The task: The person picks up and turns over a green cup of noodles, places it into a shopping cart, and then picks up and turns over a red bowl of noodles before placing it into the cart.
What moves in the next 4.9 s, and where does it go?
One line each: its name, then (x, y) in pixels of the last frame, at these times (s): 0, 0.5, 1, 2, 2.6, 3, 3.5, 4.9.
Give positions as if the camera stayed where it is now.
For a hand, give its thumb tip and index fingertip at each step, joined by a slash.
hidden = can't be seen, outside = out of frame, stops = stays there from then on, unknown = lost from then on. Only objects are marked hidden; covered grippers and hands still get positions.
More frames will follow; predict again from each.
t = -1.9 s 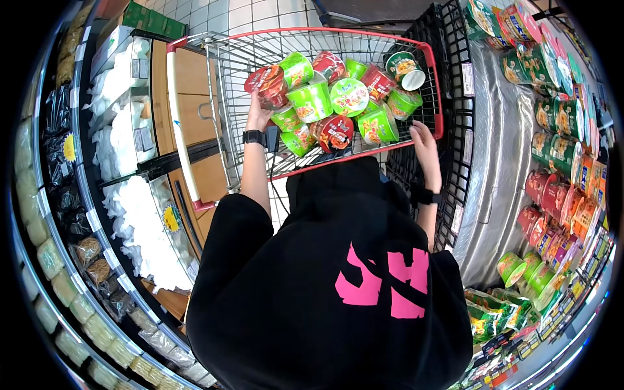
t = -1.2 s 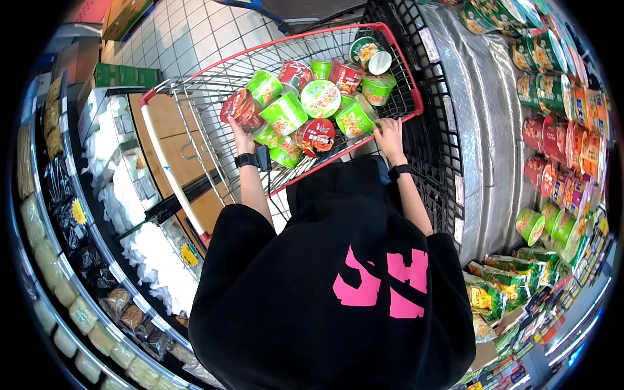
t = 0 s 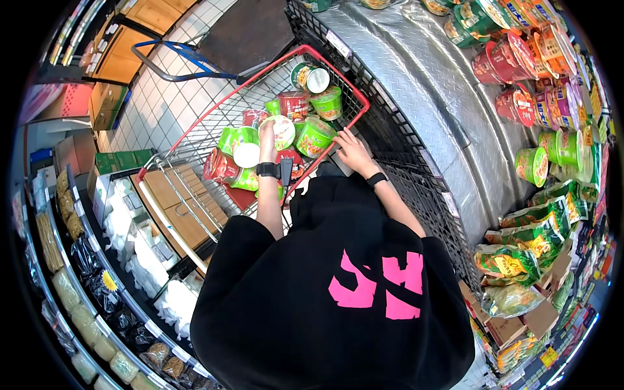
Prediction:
left hand: (272, 117)/(274, 115) (311, 120)/(313, 117) (333, 114)/(335, 112) (421, 135)/(420, 124) (428, 131)/(424, 122) (450, 117)/(446, 109) (480, 105)/(479, 102) (505, 102)/(504, 87)
right hand: (339, 149)/(336, 137) (365, 138)/(365, 125) (434, 153)/(437, 141) (466, 191)/(466, 182) (469, 185)/(467, 179) (481, 174)/(481, 169) (501, 164)/(502, 159) (512, 119)/(529, 121)

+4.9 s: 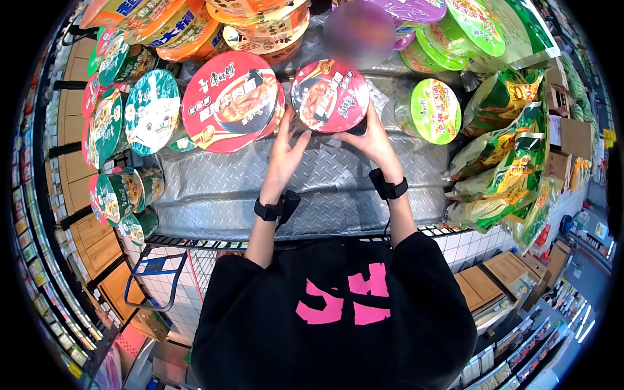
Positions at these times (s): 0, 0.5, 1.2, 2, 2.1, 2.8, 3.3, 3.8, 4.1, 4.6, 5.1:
red noodle bowl: (330, 96) (331, 97) (348, 119) (359, 216) (353, 224) (307, 275) (292, 305) (289, 329) (293, 340) (300, 346) (283, 363)
left hand: (307, 130)/(290, 103) (313, 135)/(292, 100) (325, 168)/(301, 123) (314, 271)/(301, 217) (311, 277)/(294, 223) (286, 317)/(256, 267) (286, 338)/(253, 307) (292, 356)/(261, 334) (300, 360)/(270, 343) (306, 365)/(280, 350) (292, 376)/(269, 364)
right hand: (336, 134)/(362, 87) (334, 134)/(354, 91) (351, 164)/(374, 116) (366, 247)/(400, 196) (367, 252)/(398, 202) (338, 305)/(347, 251) (329, 323)/(317, 281) (326, 340)/(297, 309) (327, 349)/(295, 323) (331, 354)/(300, 331) (310, 372)/(277, 355)

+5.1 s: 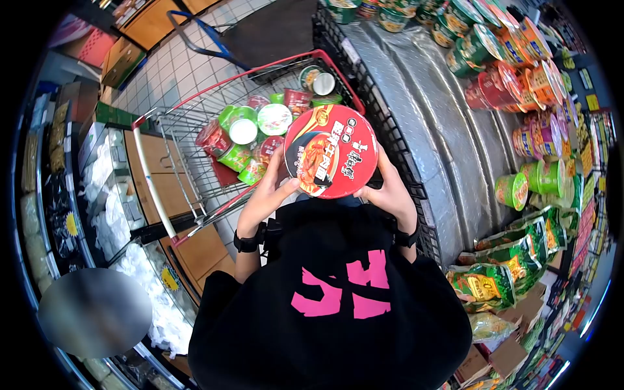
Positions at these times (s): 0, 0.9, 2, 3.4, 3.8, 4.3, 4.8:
red noodle bowl: (331, 151) (226, 182) (221, 184) (231, 178) stops
left hand: (299, 177)/(284, 140) (199, 212)/(190, 189) (203, 198)/(200, 189) (209, 183)/(216, 179) (216, 182)/(219, 177) (217, 182)/(220, 178) (224, 179)/(223, 177)
right hand: (350, 195)/(368, 132) (235, 214)/(235, 159) (228, 202)/(226, 162) (234, 180)/(234, 161) (247, 180)/(244, 163) (249, 175)/(250, 162) (248, 171)/(247, 164)

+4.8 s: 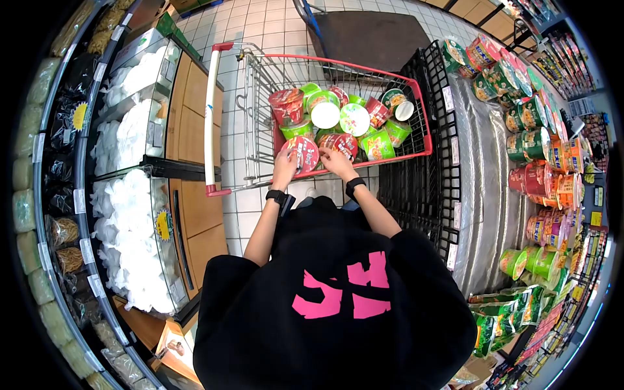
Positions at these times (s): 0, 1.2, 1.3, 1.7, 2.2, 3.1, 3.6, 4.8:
left hand: (295, 151)/(291, 147) (330, 153)/(328, 149) (362, 161)/(358, 154) (432, 168)/(430, 160) (455, 209)/(454, 202) (506, 223)/(505, 220) (511, 217)/(512, 217) (507, 228)/(506, 228)
right hand: (322, 155)/(321, 147) (447, 239)/(448, 233) (452, 250)/(453, 244) (465, 278)/(467, 272) (466, 294)/(467, 288) (492, 283)/(494, 279) (497, 273)/(499, 271) (515, 277)/(509, 277)

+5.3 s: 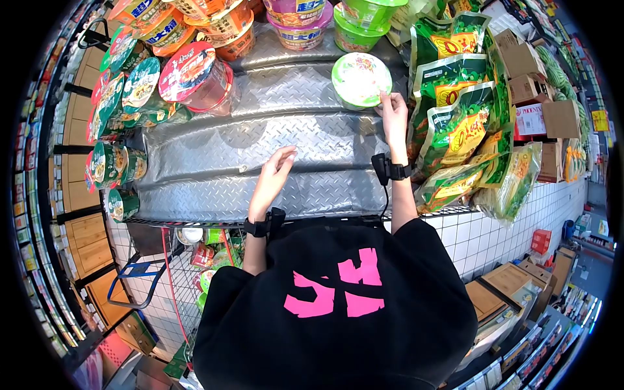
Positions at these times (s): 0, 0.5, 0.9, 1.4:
light green noodle cup: (362, 81) (342, 99) (322, 136) (312, 164)
left hand: (292, 155)/(295, 147) (291, 156)/(294, 146) (290, 160)/(285, 140) (285, 189)/(275, 163)
right hand: (382, 91)/(380, 96) (371, 106)/(370, 113) (355, 134)/(358, 141) (346, 162)/(350, 167)

